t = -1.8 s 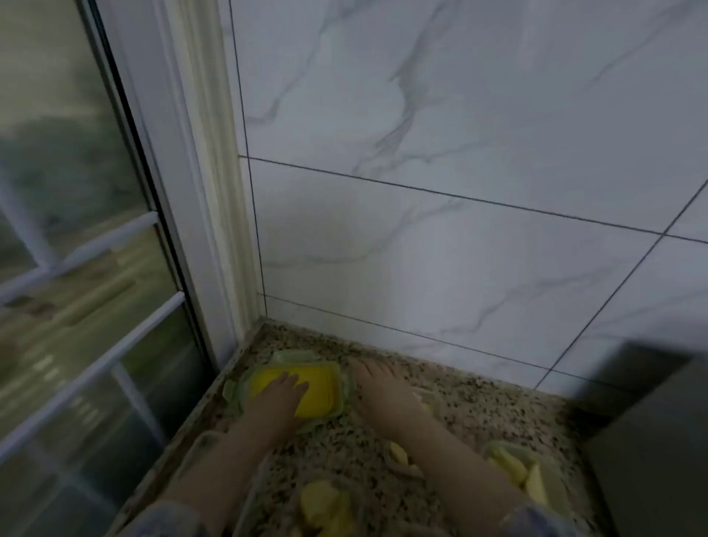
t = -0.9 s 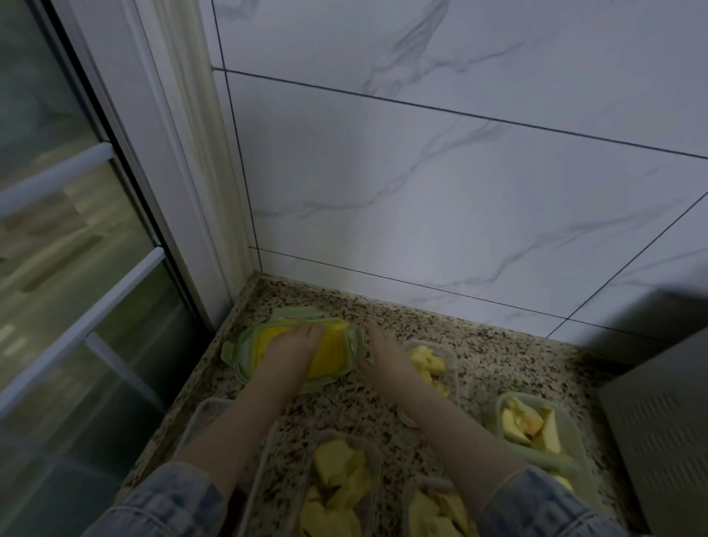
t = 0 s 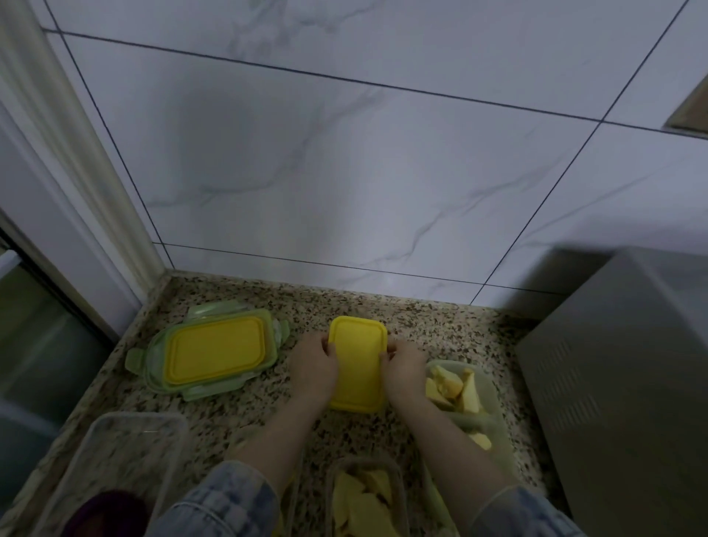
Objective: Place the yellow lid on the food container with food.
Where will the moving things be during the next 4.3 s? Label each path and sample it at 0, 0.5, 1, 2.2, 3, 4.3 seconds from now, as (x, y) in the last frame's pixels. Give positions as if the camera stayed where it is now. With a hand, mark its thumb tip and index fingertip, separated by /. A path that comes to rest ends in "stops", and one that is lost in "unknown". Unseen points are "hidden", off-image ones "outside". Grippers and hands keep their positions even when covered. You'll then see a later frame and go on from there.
yellow rectangular lid: (216, 349) (216, 349) (216, 349) (216, 349) (220, 347) (262, 480)
left hand: (330, 338)/(329, 336) (328, 342)/(324, 339) (329, 345)/(324, 323) (338, 340)/(331, 318) (215, 383)/(228, 351) (219, 442)/(219, 467)
right hand: (388, 350)/(382, 351) (389, 349)/(381, 351) (384, 354)/(391, 328) (364, 341)/(372, 322) (276, 363)/(251, 336) (305, 426)/(298, 436)

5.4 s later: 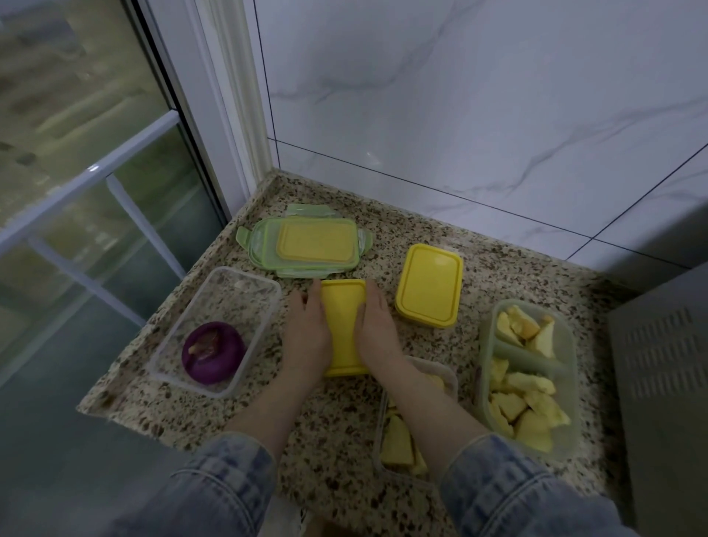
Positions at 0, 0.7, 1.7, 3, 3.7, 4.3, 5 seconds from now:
clear lid with green rim: (311, 242) (311, 242) (311, 239) (312, 224) (216, 296) (199, 328) (204, 331)
left hand: (319, 300)/(311, 276) (321, 298)/(311, 275) (327, 271)/(319, 240) (277, 172)/(286, 185) (212, 253)/(195, 256) (199, 278)/(177, 290) (194, 290)/(190, 279)
right hand: (358, 301)/(369, 274) (354, 300)/(365, 273) (362, 249)/(366, 244) (345, 232)/(359, 229) (261, 300)/(277, 321) (241, 326)/(262, 341) (243, 329)/(262, 342)

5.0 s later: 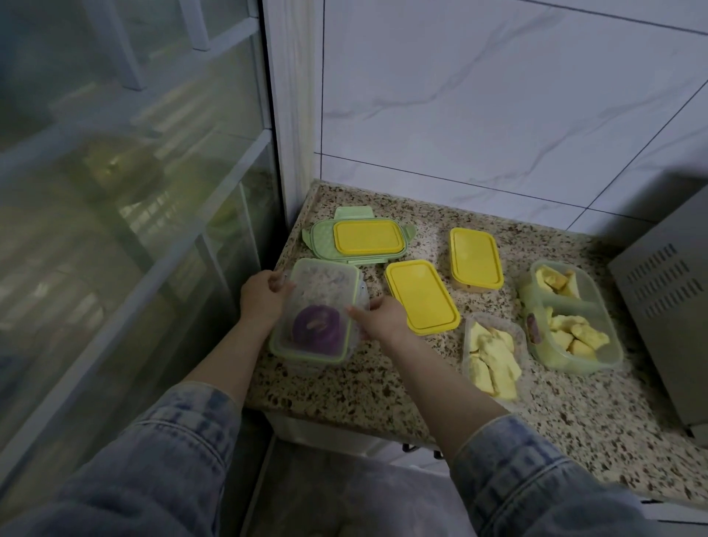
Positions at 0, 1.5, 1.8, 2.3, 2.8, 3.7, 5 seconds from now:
clear lid with green rim: (316, 310) (321, 307) (321, 308) (322, 307) (325, 304) (331, 304) (331, 306)
left hand: (293, 280)/(281, 274) (295, 271)/(286, 269) (294, 275)/(285, 274) (295, 274)/(287, 272) (292, 275)/(297, 275) (296, 277)/(284, 262) (326, 258)/(326, 261)
right hand: (345, 306)/(364, 314) (349, 301)/(359, 312) (352, 301)/(367, 313) (350, 301)/(363, 312) (354, 305)/(355, 304) (336, 310)/(356, 280) (340, 352)/(354, 285)

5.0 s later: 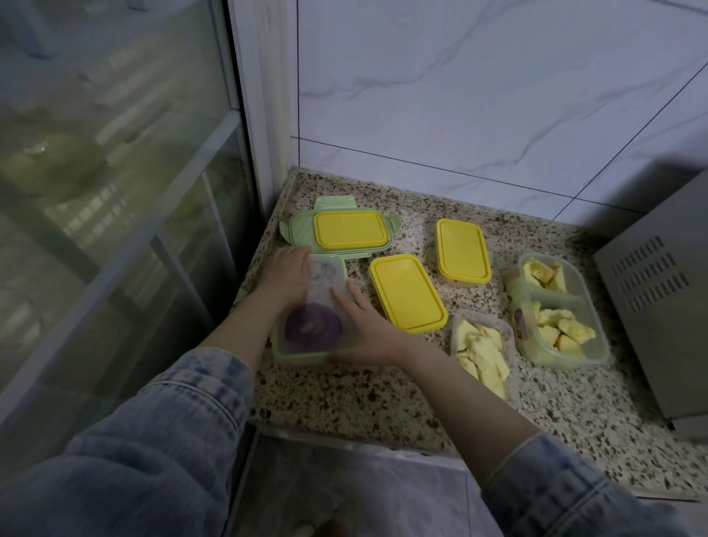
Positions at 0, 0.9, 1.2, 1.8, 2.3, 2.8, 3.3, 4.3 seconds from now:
clear lid with green rim: (312, 309) (326, 303) stops
yellow rectangular lid: (352, 229) (355, 223) (353, 225) (362, 203) (420, 206) (488, 279) (490, 346) (486, 356)
left hand: (305, 254)/(306, 257) (328, 227)/(320, 225) (329, 233)/(320, 233) (342, 190)/(328, 179) (389, 183)/(383, 180) (464, 256)/(459, 264) (462, 317)/(462, 333) (459, 327)/(458, 349)
right hand: (322, 358)/(337, 284) (373, 239)/(366, 218) (369, 239)/(358, 225) (374, 224)/(371, 217) (438, 203)/(430, 206) (513, 273)/(517, 280) (517, 342)/(515, 352) (510, 356)/(508, 361)

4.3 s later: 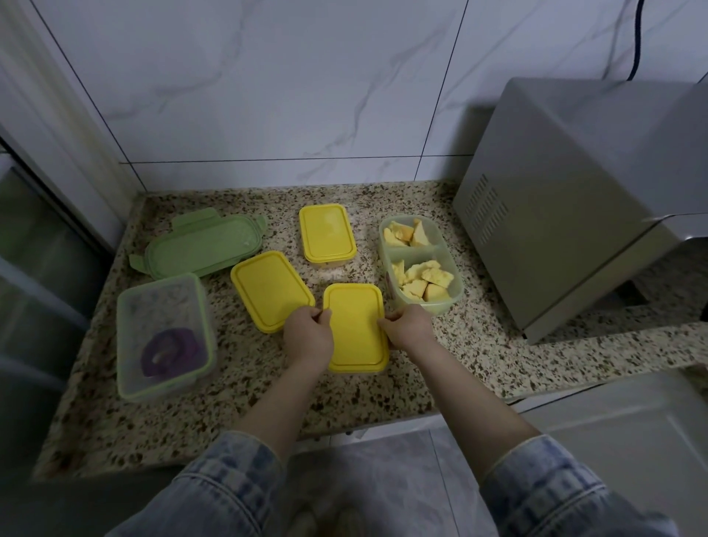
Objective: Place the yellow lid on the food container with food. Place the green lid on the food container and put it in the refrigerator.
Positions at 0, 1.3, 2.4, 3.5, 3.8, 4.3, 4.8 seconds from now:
yellow rectangular lid: (355, 327) (355, 327) (356, 330) (356, 344) stops
left hand: (325, 308)/(321, 330) (323, 313)/(323, 322) (338, 302)/(332, 277) (274, 258)/(268, 240) (217, 245)/(209, 225) (186, 247)/(185, 239) (221, 251)/(204, 235)
right hand: (379, 319)/(382, 325) (384, 315)/(381, 328) (366, 305)/(370, 277) (317, 267)/(320, 242) (260, 250)/(266, 225) (241, 229)/(249, 212) (255, 227)/(258, 222)

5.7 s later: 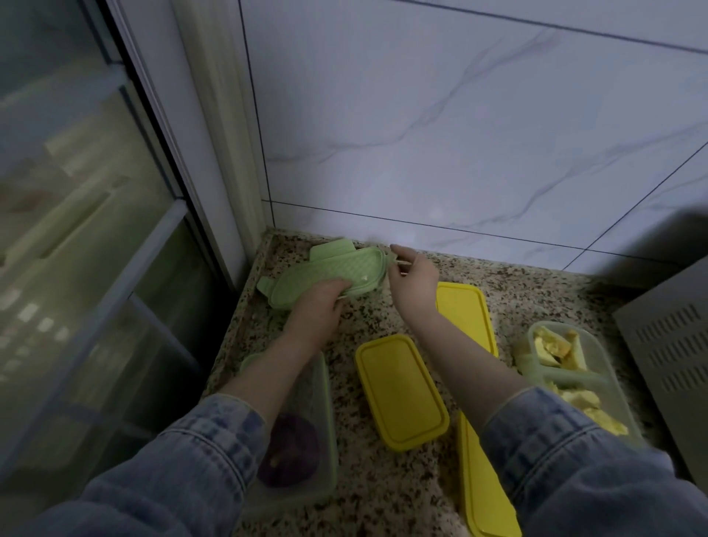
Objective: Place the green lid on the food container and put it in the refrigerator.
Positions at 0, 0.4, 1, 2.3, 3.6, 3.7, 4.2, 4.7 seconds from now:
green lid with clip tabs: (329, 276) (379, 224) (521, 297) (573, 386) (566, 391) (566, 390) (562, 390) (579, 395)
left hand: (342, 297)/(349, 280) (369, 248)/(370, 247) (504, 246)/(494, 244) (556, 337)/(518, 338) (544, 346)/(509, 333) (552, 352)/(504, 333) (561, 357)/(512, 334) (560, 351)/(559, 314)
right hand: (395, 260)/(395, 244) (422, 257)/(432, 245) (584, 298)/(550, 318) (626, 371)/(632, 386) (624, 378)/(619, 375) (621, 379)/(609, 382) (597, 374)/(595, 386) (607, 393)/(620, 372)

